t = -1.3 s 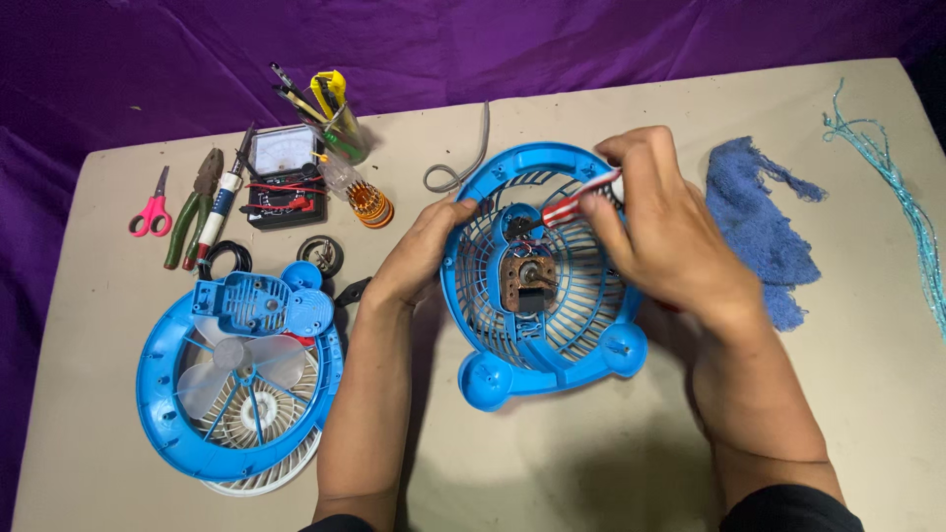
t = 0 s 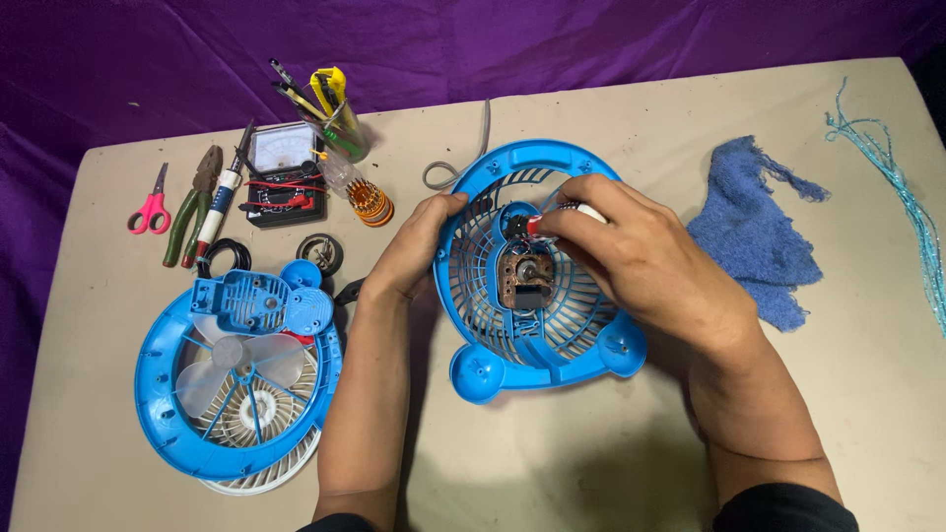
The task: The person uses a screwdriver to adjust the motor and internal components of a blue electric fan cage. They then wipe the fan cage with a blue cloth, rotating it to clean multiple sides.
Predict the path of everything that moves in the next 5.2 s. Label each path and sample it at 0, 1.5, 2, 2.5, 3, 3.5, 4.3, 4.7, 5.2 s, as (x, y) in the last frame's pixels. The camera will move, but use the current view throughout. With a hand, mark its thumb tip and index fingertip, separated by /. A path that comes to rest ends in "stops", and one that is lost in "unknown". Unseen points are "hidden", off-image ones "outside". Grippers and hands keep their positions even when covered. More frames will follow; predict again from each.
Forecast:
blue fan cage with motor: (535, 266) (539, 264) (537, 267) (528, 265) (524, 264) stops
stars-and-stripes screwdriver: (554, 222) (557, 230) (576, 223) (732, 132) (685, 190) hidden hidden hidden hidden
left hand: (452, 197)/(469, 199) (464, 202)/(488, 202) (459, 200)/(481, 204) (444, 199)/(458, 201) (443, 193)/(448, 206) (442, 192)/(434, 171) (497, 265)/(509, 246) stops
right hand: (556, 251)/(542, 226) (566, 251)/(566, 214) (568, 231)/(588, 200) (734, 141)/(778, 120) (687, 222)/(710, 190) (581, 212)/(572, 198) (530, 269)/(519, 261) (539, 263)/(518, 257) (539, 269)/(520, 263)

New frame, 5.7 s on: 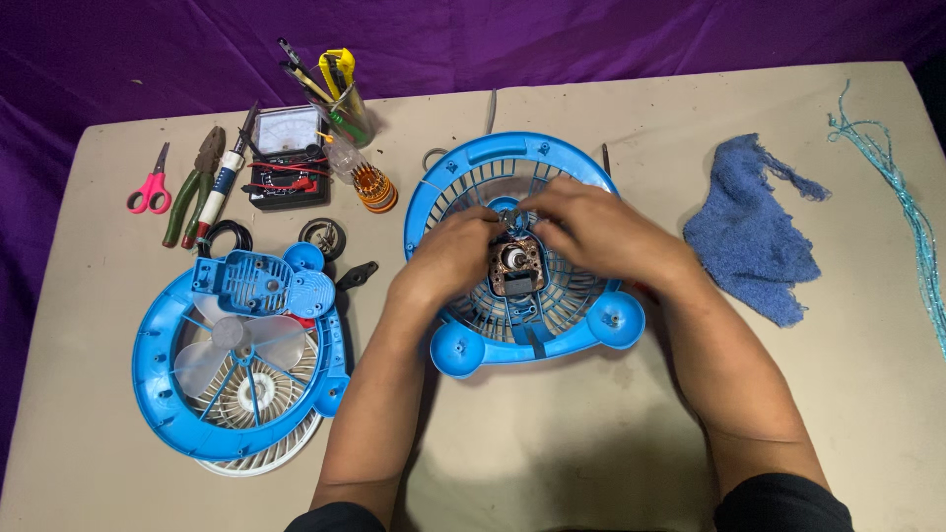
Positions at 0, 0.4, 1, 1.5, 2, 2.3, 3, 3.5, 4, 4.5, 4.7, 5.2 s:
blue fan cage with motor: (516, 251) (523, 250) (528, 223) (522, 221) (523, 221) (524, 219) (522, 218) (523, 215) (533, 225) (552, 214) stops
left hand: (486, 246)/(508, 226) (433, 202)/(408, 170) (443, 202)/(434, 203) (475, 205)/(473, 177) (504, 255)/(513, 219) (513, 271)/(510, 217) (512, 273)/(505, 215) (509, 271)/(505, 222) (502, 272)/(526, 216) (529, 261)/(541, 203) (533, 272)/(538, 204) (523, 265)/(536, 205)
right hand: (539, 228)/(522, 207) (615, 199)/(638, 188) (610, 193)/(605, 181) (543, 239)/(537, 207) (514, 229)/(516, 220) (518, 225)/(518, 220) (537, 268)/(525, 212) (540, 268)/(523, 216) (575, 232)/(561, 208) (559, 254)/(574, 232) (553, 254)/(566, 230) (571, 228)/(564, 228)

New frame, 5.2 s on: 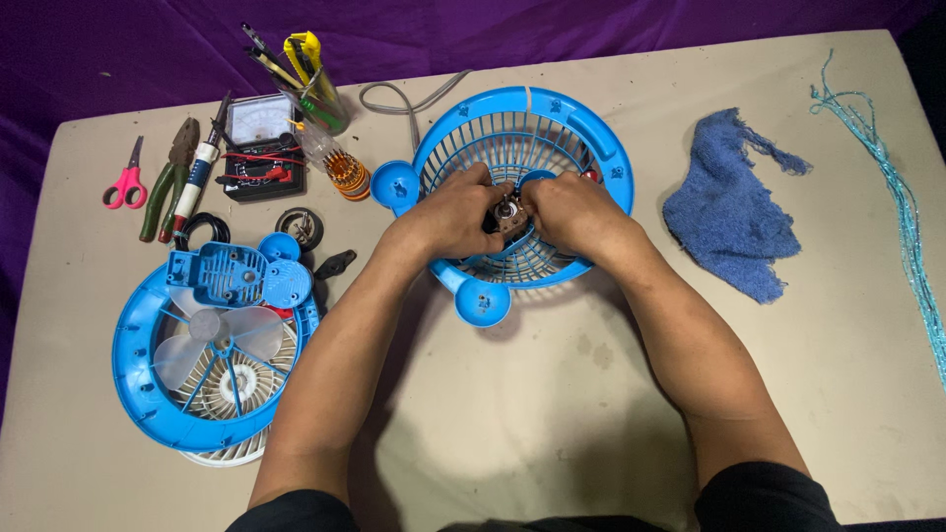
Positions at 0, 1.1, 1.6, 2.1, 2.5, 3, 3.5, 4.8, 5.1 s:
left hand: (494, 248)/(506, 188) (494, 238)/(504, 180) (492, 242)/(509, 178) (502, 224)/(496, 195) (500, 231)/(500, 194) (497, 246)/(507, 184) (500, 252)/(514, 186) (485, 251)/(477, 204) (486, 249)/(480, 201)
right hand: (542, 209)/(535, 209) (546, 195)/(538, 195) (546, 195)/(536, 194) (548, 191)/(541, 194) (552, 195)/(542, 195) (544, 193)/(539, 193) (539, 194)/(538, 192) (519, 228)/(505, 182) (517, 242)/(498, 183)

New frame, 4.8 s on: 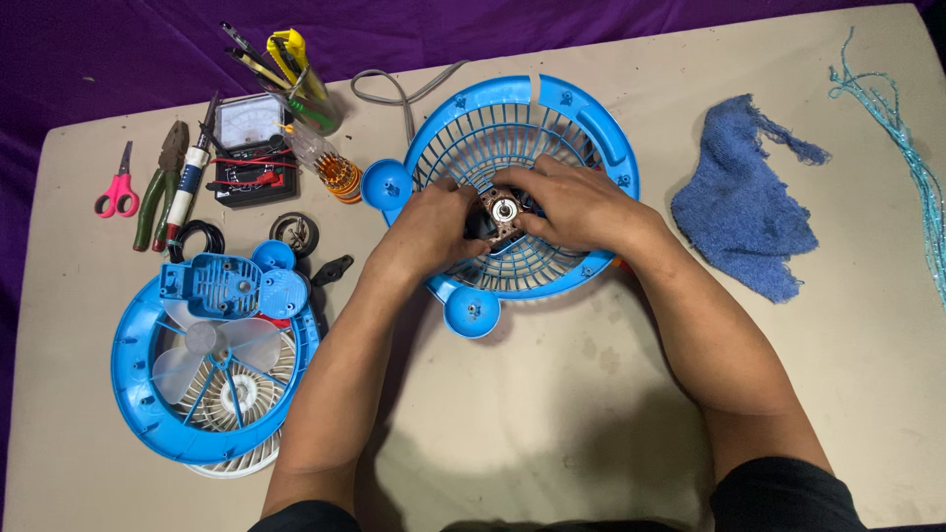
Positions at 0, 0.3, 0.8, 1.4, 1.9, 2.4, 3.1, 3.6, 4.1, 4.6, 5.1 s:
left hand: (481, 255)/(472, 206) (483, 253)/(475, 202) (482, 249)/(474, 198) (480, 258)/(469, 209) (471, 249)/(469, 207) (476, 248)/(465, 209) (492, 255)/(464, 212) (490, 245)/(466, 209) (492, 239)/(484, 208) (509, 250)/(498, 208) (493, 199)/(471, 165)
right hand: (516, 231)/(501, 182) (514, 246)/(494, 183) (518, 242)/(493, 180) (507, 230)/(490, 191) (504, 238)/(483, 190) (512, 243)/(480, 191) (507, 246)/(478, 185) (514, 243)/(485, 180) (530, 203)/(517, 187) (529, 197)/(521, 179) (602, 189)/(646, 178)

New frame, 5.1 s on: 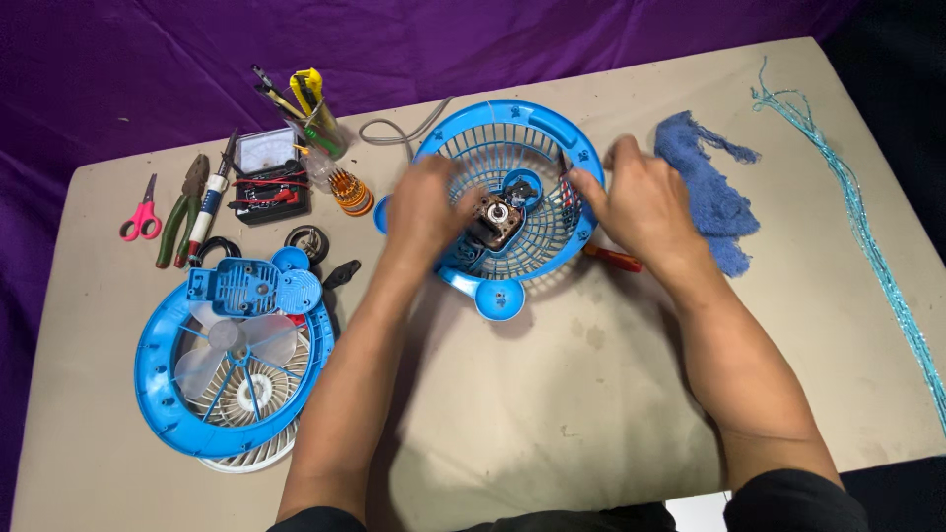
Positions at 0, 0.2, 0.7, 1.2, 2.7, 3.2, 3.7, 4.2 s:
blue fan cage with motor: (506, 194) (504, 201) (496, 146) (468, 81) (459, 40) stops
left hand: (479, 195)/(459, 168) (424, 169)/(402, 155) (404, 166)/(406, 165) (405, 145)/(401, 140) (404, 115)/(393, 101) (407, 114)/(403, 105) (380, 104)/(406, 109) (378, 107)/(405, 106)
right hand: (573, 176)/(610, 166) (571, 223)/(590, 239) (574, 172)/(572, 143) (543, 60)/(540, 35) (559, 121)/(554, 107) (544, 116)/(540, 100) (555, 141)/(552, 131) (605, 155)/(617, 134)

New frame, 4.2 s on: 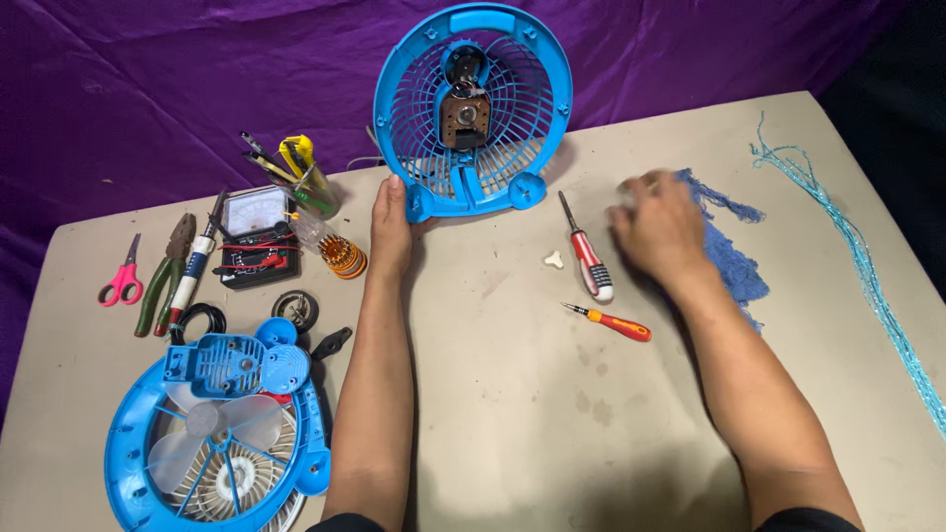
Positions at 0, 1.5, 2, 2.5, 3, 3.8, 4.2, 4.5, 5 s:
blue cloth: (726, 254) (414, 225) (423, 218) (428, 233) (436, 253) (475, 152) (467, 151) (470, 153) (449, 175)
left hand: (392, 177)/(416, 174) (396, 181)/(368, 130) (398, 182)/(373, 132) (402, 187)/(379, 130) (404, 176)/(380, 136) (407, 181)/(379, 128) (407, 181)/(378, 129) (385, 124)/(364, 87) (396, 50)/(394, 27)
right hand: (614, 219)/(624, 198) (384, 114)/(381, 89) (398, 130)/(406, 122) (401, 171)/(403, 161) (424, 204)/(425, 186) (440, 15)/(454, 3) (447, 10)/outside (443, 13)/outside (419, 60)/(428, 47)

